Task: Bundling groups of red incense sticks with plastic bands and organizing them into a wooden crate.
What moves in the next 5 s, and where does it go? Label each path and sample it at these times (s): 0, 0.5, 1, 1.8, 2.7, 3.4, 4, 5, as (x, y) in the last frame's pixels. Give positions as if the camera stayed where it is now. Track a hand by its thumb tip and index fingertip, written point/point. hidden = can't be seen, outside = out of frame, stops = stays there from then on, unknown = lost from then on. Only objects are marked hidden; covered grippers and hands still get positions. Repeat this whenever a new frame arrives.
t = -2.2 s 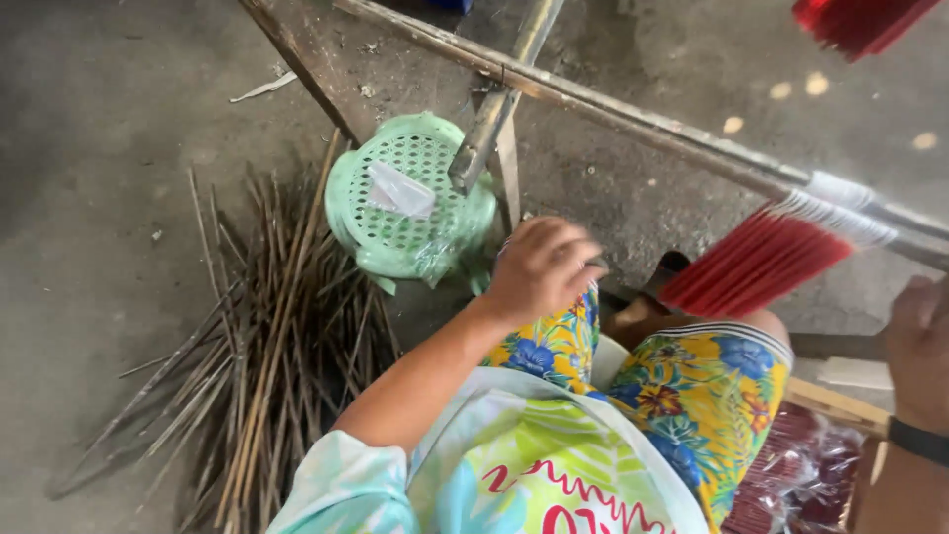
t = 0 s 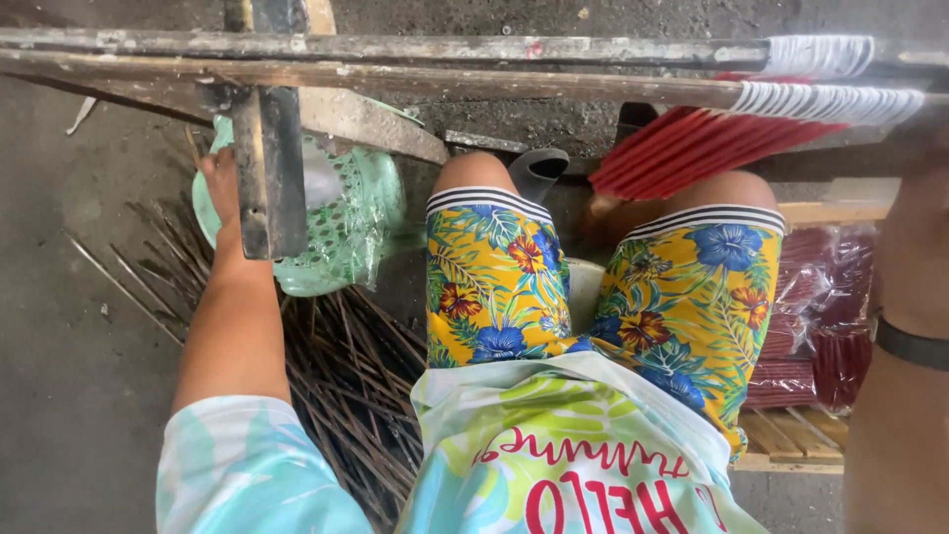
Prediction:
clear plastic bag: (320, 178) (294, 233) (308, 209) (202, 320) (526, 282) (610, 276) (656, 250) (701, 202)
bundle of red sticks with white loops: (712, 145) (712, 145) (712, 145) (712, 145) (712, 145) (712, 145) (712, 145) (729, 135)
left hand: (220, 154)/(237, 141) (272, 242)/(244, 244) (276, 209)/(281, 214) (146, 400)/(192, 389) (498, 293)/(512, 305) (678, 397)/(648, 374) (676, 324)/(665, 291) (809, 163)/(778, 153)

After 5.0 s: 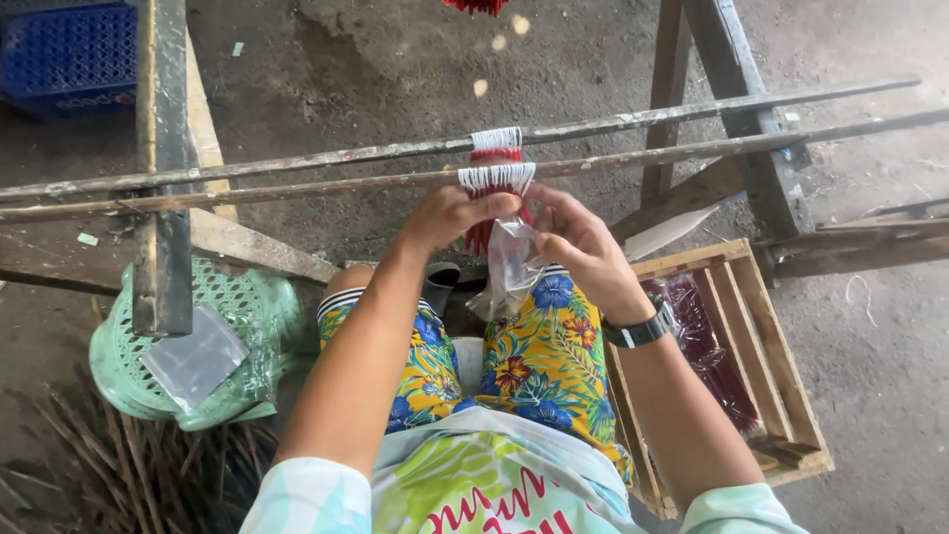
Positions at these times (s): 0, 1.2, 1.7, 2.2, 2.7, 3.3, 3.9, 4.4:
clear plastic bag: (510, 260) (545, 264) (523, 286) (511, 308) (506, 316) (500, 319) stops
bundle of red sticks with white loops: (491, 208) (464, 236) (489, 250) (482, 234) (469, 234) (465, 236) (470, 238) (467, 244)
left hand: (512, 206)/(508, 208) (483, 263)/(495, 244) (518, 250)/(523, 223) (509, 222)/(505, 202) (496, 218)/(494, 200) (490, 218)/(488, 196) (494, 225)/(492, 204) (491, 229)/(490, 209)
right hand: (531, 249)/(519, 191) (611, 246)/(613, 225) (520, 270)/(520, 255) (520, 292)/(519, 269) (523, 291)/(523, 265) (523, 295)/(516, 268) (516, 303)/(508, 275) (488, 300)/(503, 275)

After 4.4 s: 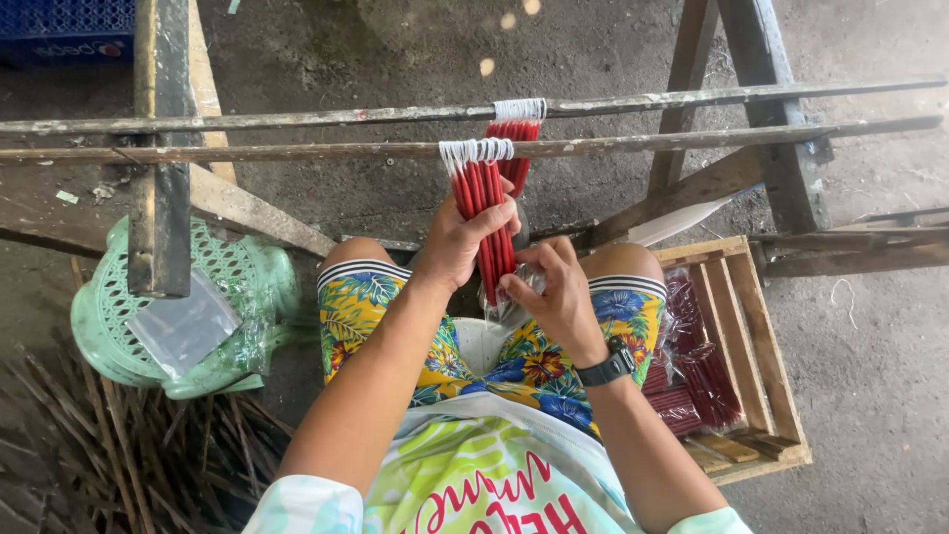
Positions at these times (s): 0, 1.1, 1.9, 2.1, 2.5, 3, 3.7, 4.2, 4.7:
clear plastic bag: (507, 301) (487, 333) (489, 245) (488, 239) (482, 239) (495, 223) (514, 224) (528, 221) (528, 231)
bundle of red sticks with white loops: (485, 220) (488, 233) (485, 198) (485, 193) (486, 180) (506, 184) (532, 183) (538, 176) (540, 178)
bundle of red sticks with white loops: (516, 141) (516, 141) (516, 141) (516, 141) (516, 141) (514, 119) (454, 200) (476, 191) (468, 165)
long dark wooden rod: (467, 113) (467, 113) (467, 113) (467, 113) (467, 113) (470, 111) (462, 129) (444, 103) (445, 82)
left hand: (513, 204)/(511, 184) (468, 309)/(461, 311) (464, 228)/(459, 223) (460, 222)/(456, 220) (474, 227)/(472, 222) (504, 139)/(487, 97) (495, 175)/(483, 179) (502, 198)/(504, 187) (499, 161)/(490, 156)
right hand: (502, 278)/(517, 254) (506, 280)/(479, 280) (513, 223)/(511, 218) (526, 201)/(523, 199) (479, 239)/(482, 225) (516, 235)/(519, 232) (535, 232)/(533, 225) (515, 241)/(515, 235) (515, 256)/(514, 249)

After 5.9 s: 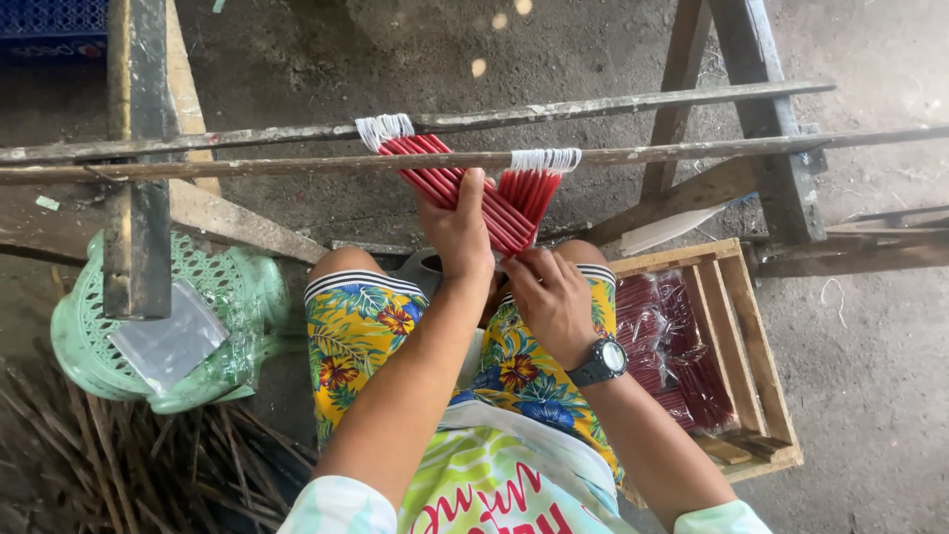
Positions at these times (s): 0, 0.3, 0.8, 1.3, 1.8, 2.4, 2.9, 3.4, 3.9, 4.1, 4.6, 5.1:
clear plastic bag: (512, 257) (517, 253) (504, 257) (507, 250) (504, 240) (506, 248) (511, 303) (508, 389) (505, 467) (497, 451) (478, 439) (478, 467)
bundle of red sticks with white loops: (531, 190) (534, 190) (528, 192) (540, 189) (548, 186) (551, 191) (566, 209) (494, 518) outside (531, 526) (515, 486) (516, 517)
bundle of red sticks with white loops: (452, 185) (453, 187) (448, 193) (479, 189) (502, 187) (503, 189) (492, 207) (402, 469) (465, 514) (467, 493) (456, 456) (448, 475)
long brown wooden rod: (482, 160) (482, 160) (482, 160) (482, 160) (482, 160) (473, 159) (473, 192) (448, 493) outside outside (447, 526) outside
long dark wooden rod: (415, 125) (416, 126) (416, 133) (438, 136) (452, 142) (464, 144) (459, 183) (425, 472) outside outside (437, 502) (435, 533)
left hand: (479, 168)/(454, 164) (481, 168)/(454, 163) (481, 178)/(460, 179) (495, 195)/(463, 152) (504, 185)/(501, 159) (449, 177)/(428, 132) (420, 243)/(375, 224) outside/(280, 531) outside outside outside/(365, 516) outside
right hand: (514, 271)/(503, 263) (511, 272)/(500, 263) (519, 256)/(514, 249) (521, 250)/(513, 248) (523, 242)/(518, 240) (534, 236)/(529, 237) (545, 271)/(533, 277) outside outside/(518, 483) (514, 482)/(518, 475) (493, 463)/(492, 456) (502, 479)/(506, 480)

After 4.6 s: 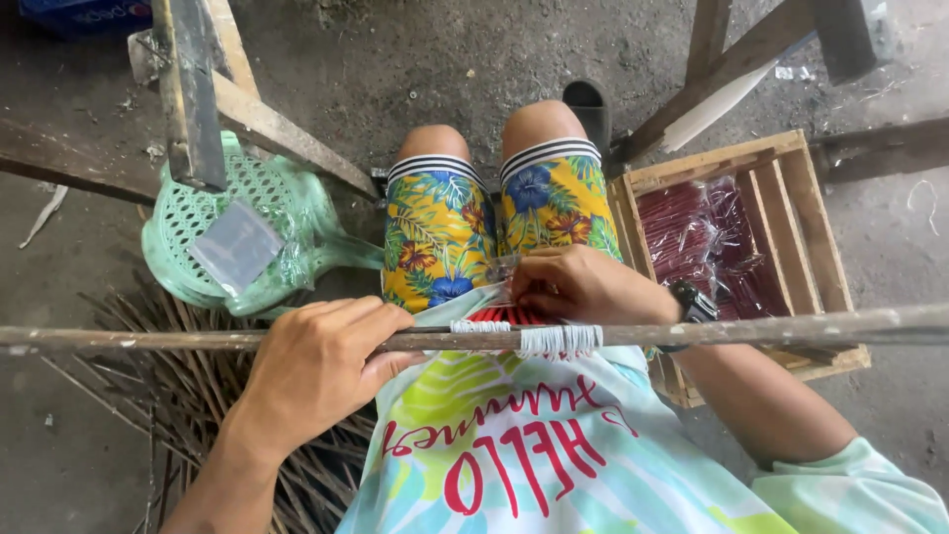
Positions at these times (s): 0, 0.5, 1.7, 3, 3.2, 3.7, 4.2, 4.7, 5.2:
clear plastic bag: (504, 282) (499, 279) (509, 329) hidden hidden hidden (456, 315) (466, 311) (475, 306)
bundle of red sticks with white loops: (541, 322) (535, 321) (546, 302) hidden hidden hidden hidden hidden (488, 308)
bundle of red sticks with white loops: (489, 317) (477, 317) (487, 295) hidden hidden hidden hidden hidden (478, 303)
long brown wooden rod: (474, 340) (476, 352) (459, 312) (434, 359) (459, 346) (484, 353) (437, 356) (436, 348) (438, 347)
long dark wooden rod: (467, 331) (462, 335) (449, 303) (421, 339) (409, 332) (353, 348) outside hidden hidden
left hand: (422, 362)/(402, 332) (367, 357)/(363, 336) (438, 331)/(405, 313) (399, 370)/(385, 365) (324, 392)/(314, 395) (324, 373)/(332, 366) outside/(10, 476) (5, 412)/outside (397, 378)/(391, 359)
right hand: (519, 302)/(518, 298) (521, 285)/(526, 293) (559, 350)/(556, 321) (468, 316)/(470, 297) (502, 293)/(509, 276) (450, 314)/(473, 309) (460, 299)/(474, 296) (432, 299)/(441, 302) (496, 304)/(474, 292)

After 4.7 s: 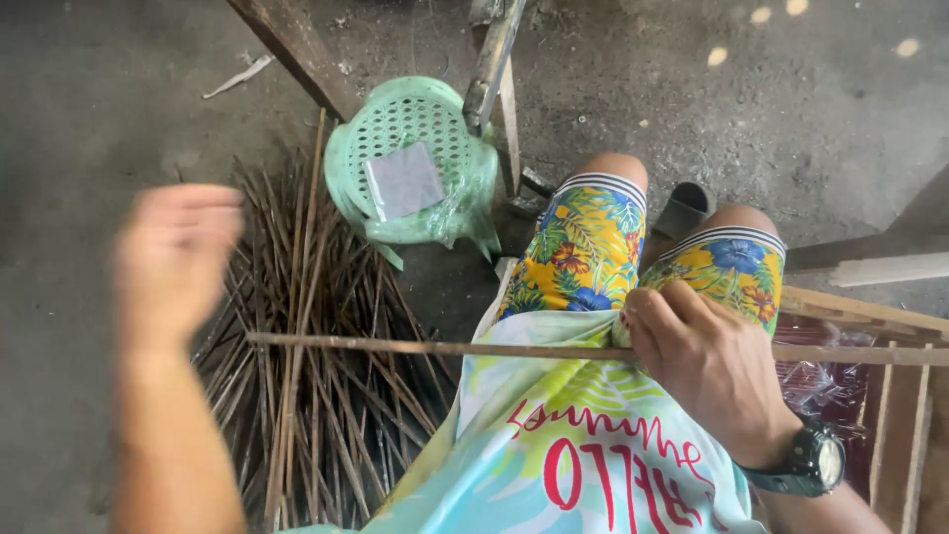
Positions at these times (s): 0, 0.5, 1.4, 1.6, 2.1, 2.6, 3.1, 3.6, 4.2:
clear plastic bag: (662, 336) (681, 336) (679, 338) (665, 336) (651, 337) (660, 322) (678, 290) (679, 285) (740, 287)
bundle of red sticks with white loops: hidden (693, 344) (694, 338) (697, 340) (684, 338) (690, 325) (665, 309) (668, 301) (731, 306)
bundle of red sticks with white loops: hidden (685, 335) (685, 328) (692, 330) (681, 327) (686, 315) (656, 305) (661, 297) (725, 303)
long brown wooden rod: (593, 353) (601, 353) (544, 329) (392, 269) (231, 244) (255, 219) hidden hidden hidden
left hand: (241, 226)/(241, 205) (556, 362)/(567, 343) (475, 333)/(488, 303) (380, 276)/(391, 264) (144, 292)/(148, 275) (202, 264)/(189, 259) (629, 328)/(625, 298) (621, 321)/(625, 294) (708, 282)/(724, 259)
right hand: (632, 310)/(638, 316) (707, 344)/(681, 323) (690, 376)/(705, 358) (699, 385)/(712, 361) (705, 385)/(710, 366) (709, 356)/(708, 349) (655, 358)/(670, 332) (658, 352)/(673, 339) (766, 341)/(756, 343)

